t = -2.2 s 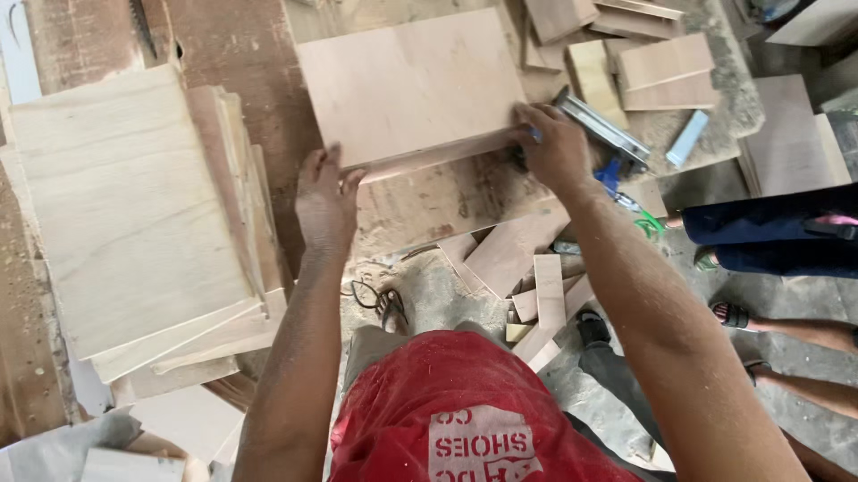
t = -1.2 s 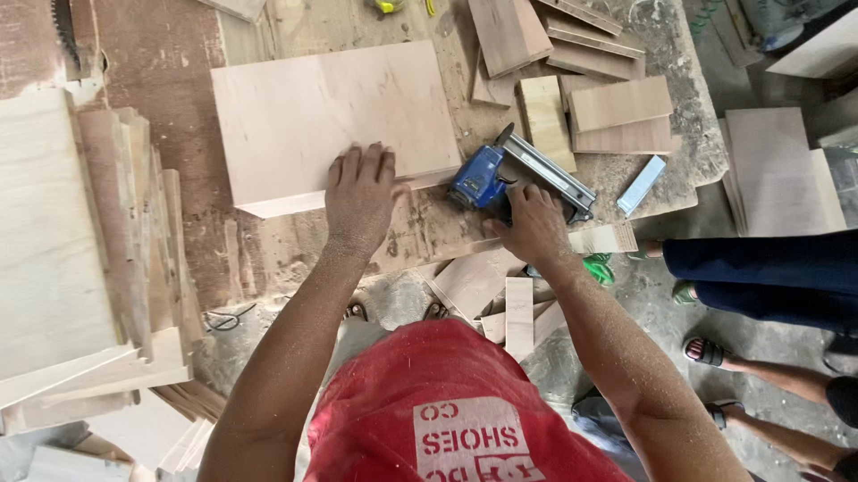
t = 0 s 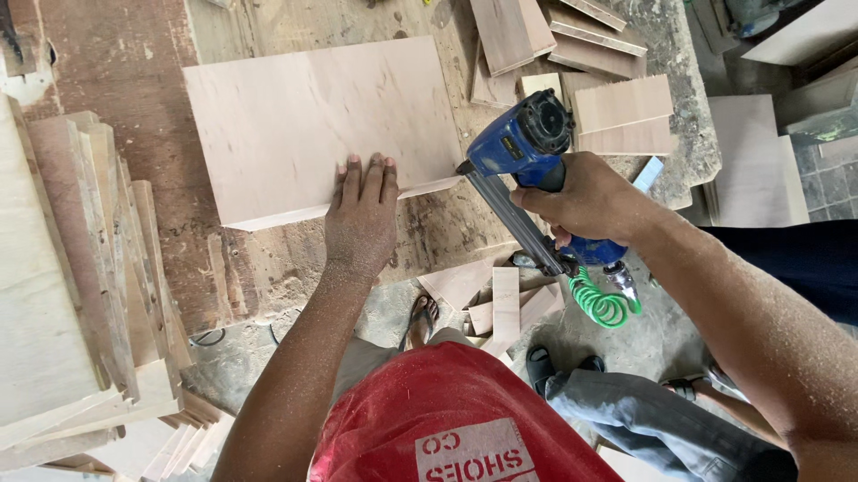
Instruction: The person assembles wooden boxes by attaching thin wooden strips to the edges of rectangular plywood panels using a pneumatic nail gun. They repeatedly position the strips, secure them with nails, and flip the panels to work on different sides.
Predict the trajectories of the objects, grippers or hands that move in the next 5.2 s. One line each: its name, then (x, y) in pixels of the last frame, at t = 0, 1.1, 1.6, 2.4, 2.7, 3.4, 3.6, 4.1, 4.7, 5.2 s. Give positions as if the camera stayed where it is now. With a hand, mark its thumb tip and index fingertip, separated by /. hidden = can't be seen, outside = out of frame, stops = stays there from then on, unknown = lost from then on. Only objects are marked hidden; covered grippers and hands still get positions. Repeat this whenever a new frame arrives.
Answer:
blue pneumatic nail gun: (534, 167) (520, 171) (455, 184) (435, 190) (397, 188) (361, 201) (359, 198) (282, 205) (276, 212) (300, 216)
left hand: (399, 194)/(392, 167) (399, 193)/(391, 168) (286, 223)/(252, 206) (257, 228)/(231, 213) (255, 228)/(230, 213) (251, 228)/(232, 212) (250, 228)/(232, 211) (227, 234)/(231, 212) (228, 232)/(234, 213) (241, 231)/(243, 213)
right hand: (522, 200)/(541, 222) (512, 209)/(525, 225) (453, 221)/(468, 237) (443, 228)/(454, 243) (397, 231)/(414, 245) (365, 244)/(382, 246) (366, 241)/(383, 242) (292, 249)/(312, 259) (274, 244)/(296, 250) (292, 271)/(317, 274)

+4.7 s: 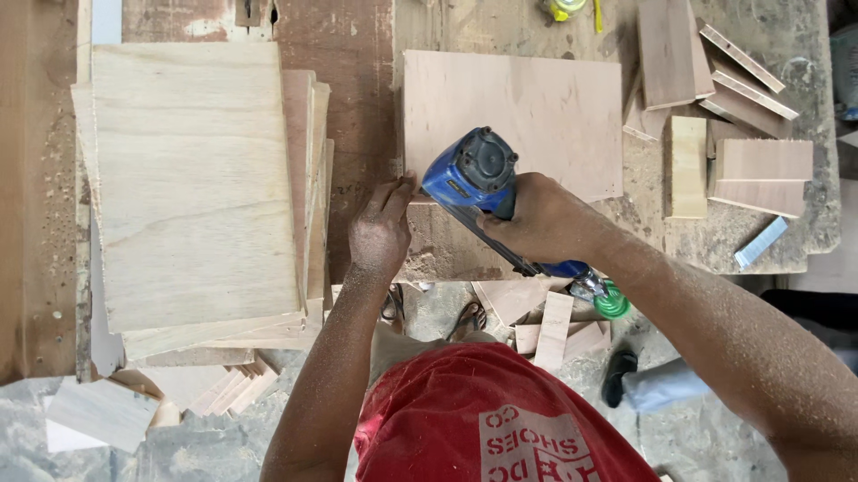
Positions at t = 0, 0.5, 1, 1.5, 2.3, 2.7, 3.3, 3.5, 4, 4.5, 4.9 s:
plywood box assembly: (513, 123) (515, 126) (520, 134) (550, 144) (537, 183) (537, 184) (533, 157) (540, 149) (540, 149) (540, 149) (546, 146)
blue pneumatic nail gun: (480, 191) (515, 199) (758, 254) (826, 304) (736, 363) (692, 294) (757, 340) (789, 346) (784, 351) (792, 331) outside
left hand: (406, 200)/(418, 185) (410, 202)/(417, 187) (453, 233)/(445, 218) (468, 227)/(460, 186) (467, 233)/(475, 197) (462, 231)/(476, 198) (439, 205)/(452, 178) (528, 304)/(509, 242) (634, 403)/(621, 355) (620, 391)/(605, 358) (574, 287)/(559, 241)
right hand: (484, 218)/(489, 228) (505, 244)/(516, 252) (715, 266)/(700, 251) (794, 316)/(773, 289) (699, 370)/(699, 361) (662, 293)/(662, 343) (726, 341)/(710, 314) (769, 350)/(737, 317) (766, 360)/(729, 314) (787, 350)/(751, 303) (843, 379)/(824, 339)

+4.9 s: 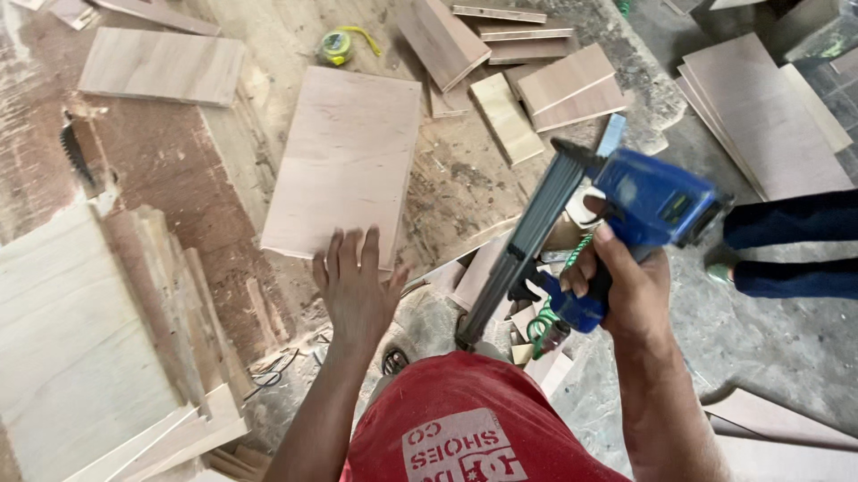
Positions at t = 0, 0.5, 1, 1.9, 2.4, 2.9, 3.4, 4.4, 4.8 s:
plywood box assembly: (343, 167) (319, 156) stops
blue pneumatic nail gun: (617, 221) (726, 259) (741, 274) (741, 204) (647, 148) (585, 158) (581, 168) (567, 153) (566, 156)
strip of nails: (611, 135) (611, 135) (615, 132) (585, 141) (563, 145) (512, 150) (506, 152) (510, 133) (513, 129)
left hand: (412, 268)/(374, 238) (418, 218)/(402, 201) (615, 159)/(591, 138) (578, 163)/(578, 163) (545, 172)/(537, 177) (494, 173)/(489, 189) (508, 183)/(497, 180) (330, 259)/(386, 246) (327, 257)/(364, 212)
right hand: (600, 236)/(587, 210) (709, 264)/(690, 249) (720, 283)/(704, 266) (719, 215)/(694, 203) (614, 165)/(594, 163) (556, 169)/(555, 191) (555, 172)/(550, 194) (569, 148)/(544, 147) (566, 157)/(540, 152)

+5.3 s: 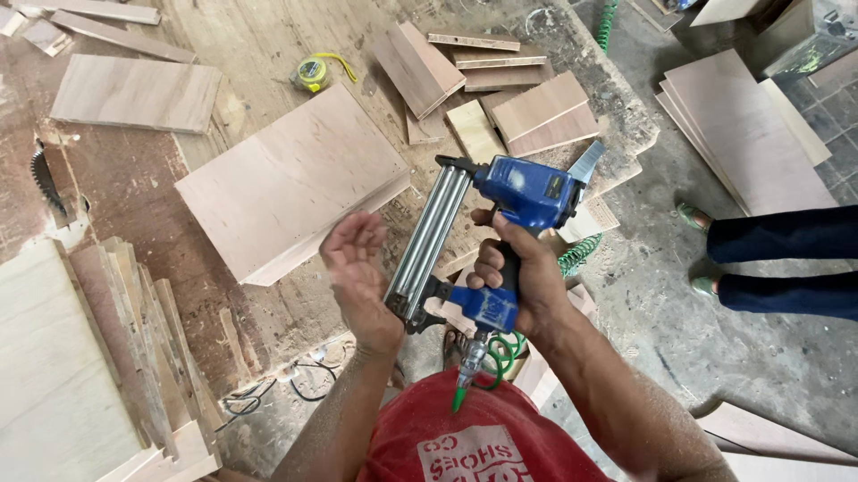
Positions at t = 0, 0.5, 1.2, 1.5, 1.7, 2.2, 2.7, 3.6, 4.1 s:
plywood box assembly: (292, 183) (294, 178) (275, 169) (275, 173) (276, 174) (282, 184) (282, 187) (281, 178) (277, 171)
blue pneumatic nail gun: (493, 225) (484, 198) (447, 208) (438, 218) stops
left hand: (328, 292)/(355, 226) (304, 259)/(281, 237) (243, 246)/(203, 231) (223, 248)/(174, 245) (220, 246)/(178, 244) (215, 248)/(186, 237) (207, 254)/(187, 235) (217, 249)/(193, 240) (217, 252)/(196, 243)
right hand: (496, 228)/(476, 225) (479, 246)/(488, 222) (443, 257)/(443, 237) (427, 208)/(430, 209) (393, 181)/(386, 171) (386, 179)/(380, 172) (393, 187)/(379, 169) (382, 187)/(372, 174) (381, 187)/(371, 174)

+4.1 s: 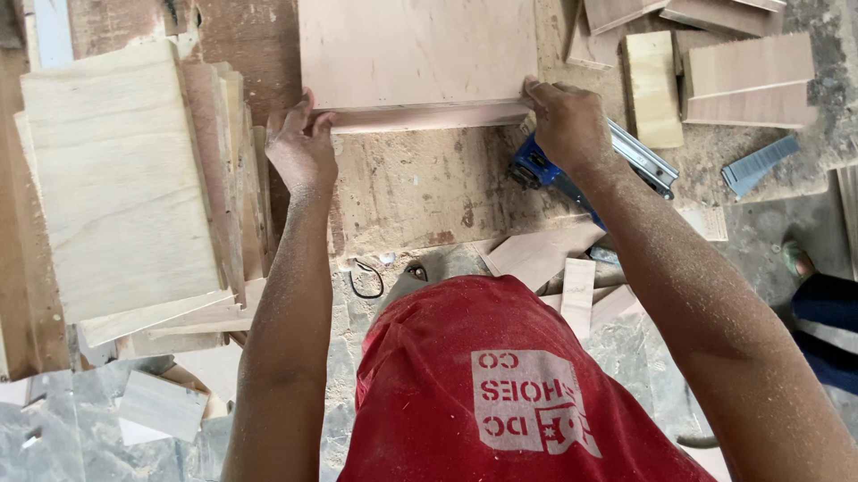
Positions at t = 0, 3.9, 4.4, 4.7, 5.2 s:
plywood box assembly: (418, 46) (349, 68) (336, 67) (371, 66) (418, 65)
left hand: (329, 119)/(312, 101) (332, 157)/(333, 129) (323, 163)/(331, 134) (312, 181)/(328, 167) (486, 298)/(474, 303)

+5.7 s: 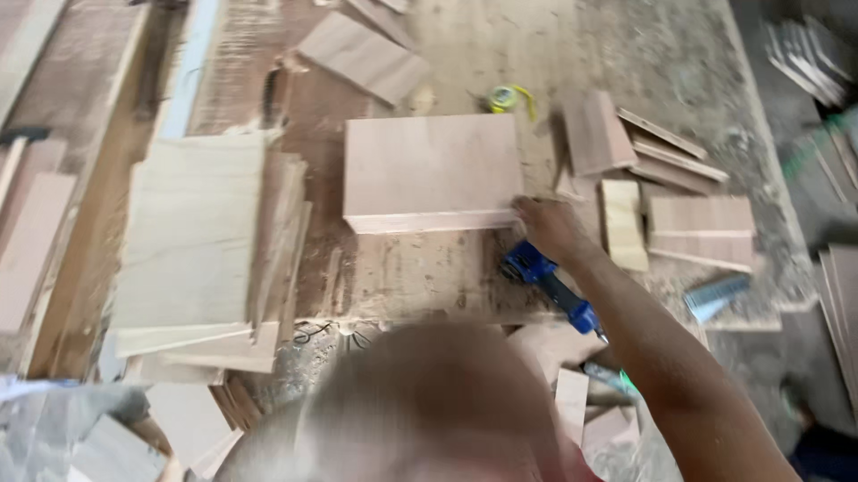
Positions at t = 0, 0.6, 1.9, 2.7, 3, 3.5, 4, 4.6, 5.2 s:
blue pneumatic nail gun: (547, 281) (547, 281) (579, 216) (574, 214) (566, 214) (537, 216) (520, 212) (517, 212) (474, 210)
left hand: (492, 328)/(480, 310) (472, 225)/(466, 204) (455, 222)/(461, 204) (455, 223)/(461, 204) (455, 223)/(462, 203) (435, 225)/(436, 214) (381, 222)/(371, 211) (377, 222)/(364, 209) (365, 227)/(355, 207)
right hand: (527, 216)/(516, 212) (537, 222)/(530, 206) (553, 218)/(569, 244) (553, 224)/(564, 239) (543, 224)/(557, 239) (514, 225)/(526, 242) (495, 226)/(510, 239) (493, 224)/(505, 239) (450, 226)/(462, 237)

